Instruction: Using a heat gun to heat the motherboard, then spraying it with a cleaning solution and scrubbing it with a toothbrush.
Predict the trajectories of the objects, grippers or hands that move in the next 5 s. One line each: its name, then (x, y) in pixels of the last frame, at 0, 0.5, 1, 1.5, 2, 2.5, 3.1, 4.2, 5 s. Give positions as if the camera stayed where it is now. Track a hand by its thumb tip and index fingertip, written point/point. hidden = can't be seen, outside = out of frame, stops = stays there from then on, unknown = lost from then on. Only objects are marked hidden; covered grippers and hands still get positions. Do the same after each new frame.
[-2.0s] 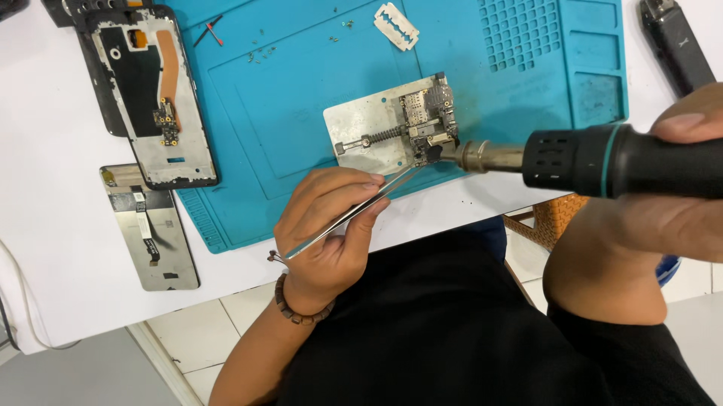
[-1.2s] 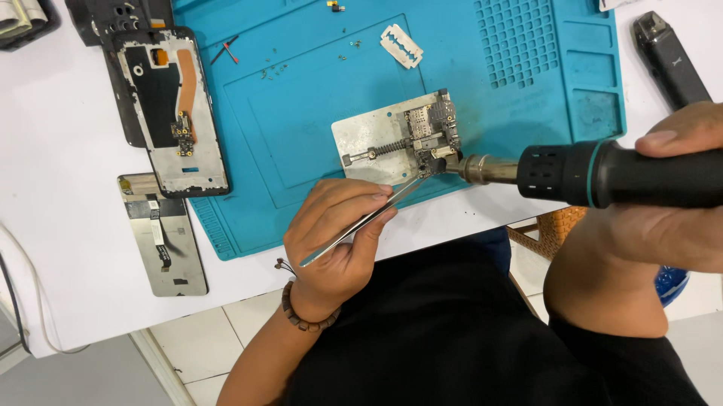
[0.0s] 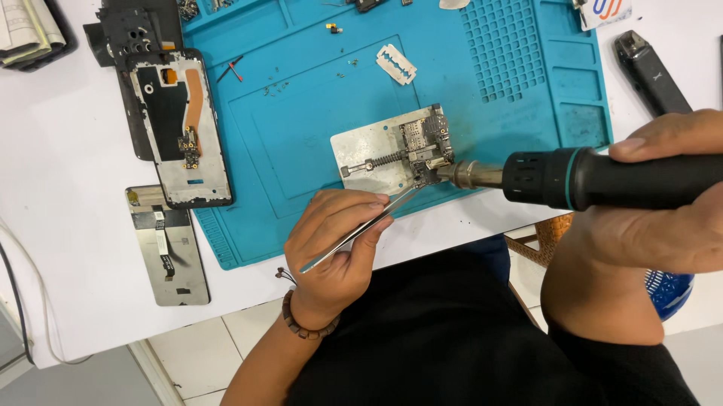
right hand: outside/(647, 167) outside/(646, 164) outside/(655, 153) outside/(651, 155) outside/(651, 156) outside/(657, 153) outside/(649, 156) outside/(656, 149) outside/(674, 138)

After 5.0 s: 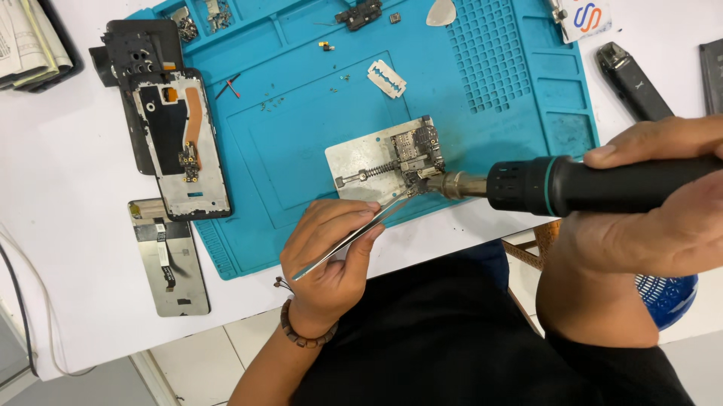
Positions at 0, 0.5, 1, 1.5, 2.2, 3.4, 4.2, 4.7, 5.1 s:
right hand: outside/(645, 147) outside/(689, 152) outside/(691, 145) outside/(702, 141) stops

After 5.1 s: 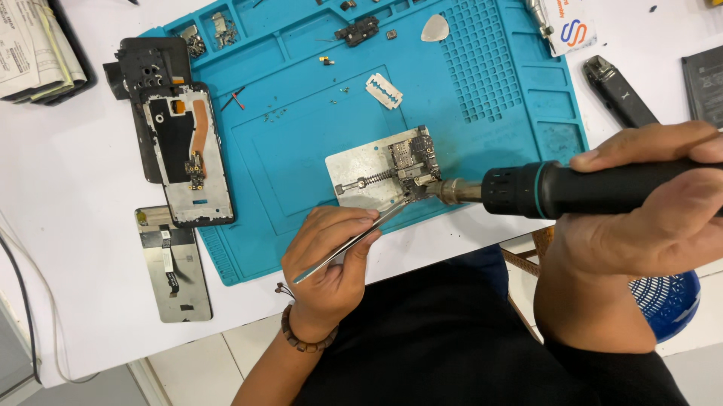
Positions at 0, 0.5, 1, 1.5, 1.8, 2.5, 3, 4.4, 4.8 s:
right hand: (712, 175)/(675, 144) (710, 173)/(674, 142) (714, 170)/(674, 145) (710, 172)/(674, 145) (706, 173)/(680, 143) (706, 174)/(685, 144) (706, 174)/(686, 141) (707, 174)/(680, 144) (709, 178)/(690, 145)

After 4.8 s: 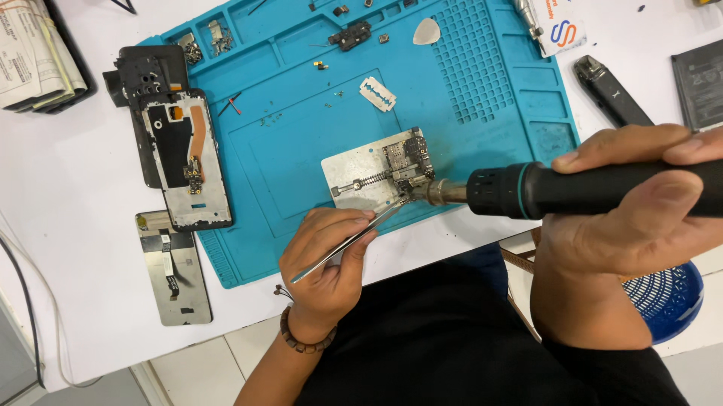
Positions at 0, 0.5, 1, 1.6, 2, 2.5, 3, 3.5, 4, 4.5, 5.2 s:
black and teal heat gun: (560, 189) (568, 191) (586, 189) (618, 196) (619, 197) (580, 196) (568, 193) stops
right hand: (686, 175)/(672, 143) (694, 175)/(674, 146) (707, 177)/(691, 144) outside/(717, 158) outside (703, 174)/(679, 141) (681, 172)/(660, 142) stops

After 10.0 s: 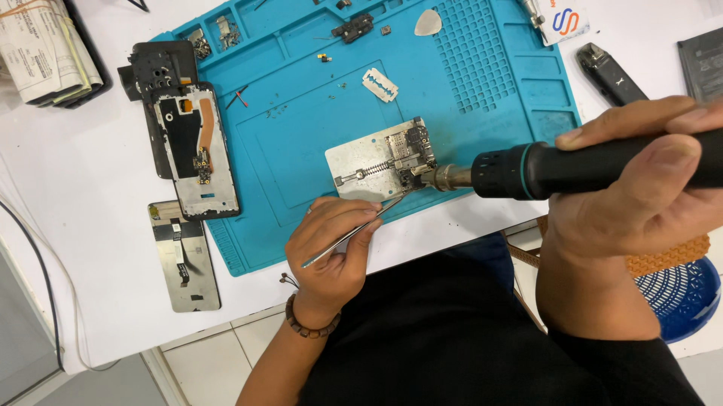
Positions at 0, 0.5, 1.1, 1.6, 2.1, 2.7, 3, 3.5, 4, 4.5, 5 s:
black and teal heat gun: (561, 169) (564, 171) (562, 173) (563, 171) (563, 171) (569, 176) (580, 179) (630, 182) (645, 192) (658, 198) (662, 181)
right hand: (675, 144)/(654, 117) (679, 146)/(656, 117) (677, 145)/(656, 118) (683, 143)/(657, 114) (681, 146)/(661, 118) (698, 150)/(675, 120) (708, 148)/(687, 121) outside/(721, 137) outside outside outside

